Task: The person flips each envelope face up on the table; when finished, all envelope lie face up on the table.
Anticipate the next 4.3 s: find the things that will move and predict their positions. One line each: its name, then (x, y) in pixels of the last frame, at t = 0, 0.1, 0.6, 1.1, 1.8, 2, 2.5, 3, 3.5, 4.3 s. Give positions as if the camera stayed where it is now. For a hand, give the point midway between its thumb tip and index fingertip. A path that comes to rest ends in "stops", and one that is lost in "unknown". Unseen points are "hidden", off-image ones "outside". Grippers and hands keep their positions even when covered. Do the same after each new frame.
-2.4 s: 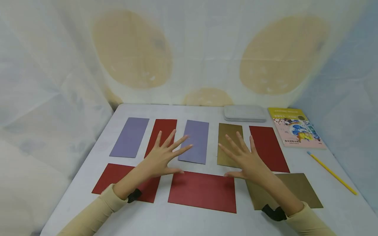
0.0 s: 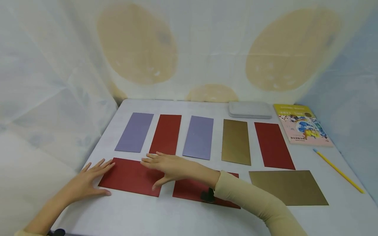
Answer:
red envelope: (133, 176) (133, 176) (132, 177) (129, 176) (131, 176) (131, 174) (131, 171) (132, 165) (134, 164) (135, 173)
left hand: (115, 178) (114, 178) (114, 177) (110, 178) (106, 175) (106, 173) (107, 164) (106, 161) (110, 158) (117, 163)
right hand: (148, 176) (148, 179) (156, 182) (154, 181) (157, 178) (158, 176) (158, 166) (159, 155) (158, 154) (160, 162)

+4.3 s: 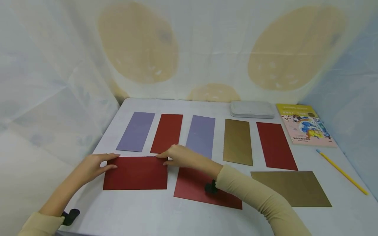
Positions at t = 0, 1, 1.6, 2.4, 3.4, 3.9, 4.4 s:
left hand: (118, 162) (121, 166) (121, 178) (130, 173) (182, 188) (187, 188) (185, 186)
right hand: (161, 162) (164, 169) (164, 177) (170, 174) (216, 182) (233, 191) (236, 197)

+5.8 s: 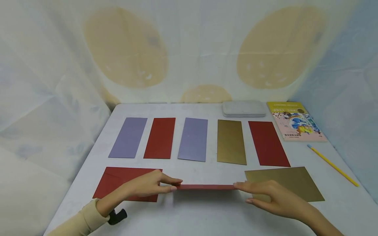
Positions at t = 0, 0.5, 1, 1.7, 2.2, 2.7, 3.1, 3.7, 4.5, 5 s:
red envelope: (206, 187) (206, 182) (205, 176) (205, 178) (204, 186) stops
left hand: (179, 186) (180, 178) (178, 171) (179, 168) (179, 173) (180, 173) (180, 186) (181, 189) (228, 207) (252, 207)
right hand: (241, 194) (240, 185) (236, 173) (231, 168) (229, 176) (229, 177) (230, 184) (230, 186) (263, 189) (293, 185)

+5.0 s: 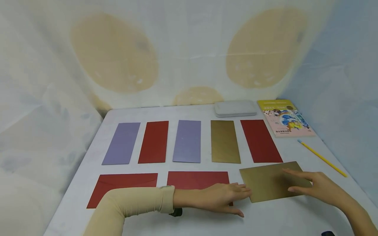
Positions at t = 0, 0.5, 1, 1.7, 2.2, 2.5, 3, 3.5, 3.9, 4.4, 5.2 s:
gold envelope: (276, 182) (276, 182) (276, 182) (276, 186) (278, 187) (281, 183) (284, 182) (281, 180) (279, 175) (276, 174) (276, 186)
left hand: (248, 204) (255, 196) (254, 194) (253, 197) (255, 196) (256, 191) (257, 183) (256, 180) (254, 178) (251, 171) (246, 176)
right hand: (286, 179) (295, 169) (293, 173) (295, 178) (301, 176) (314, 177) (326, 181) (322, 177) (314, 170) (306, 164) (298, 174)

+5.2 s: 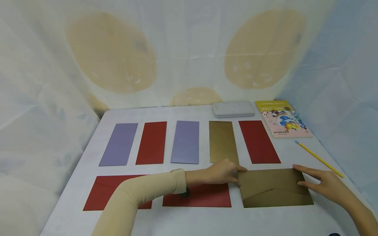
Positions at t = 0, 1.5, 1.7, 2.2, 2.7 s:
left hand: (244, 178) (257, 159) (259, 155) (259, 159) (256, 157)
right hand: (296, 175) (281, 151) (275, 147) stops

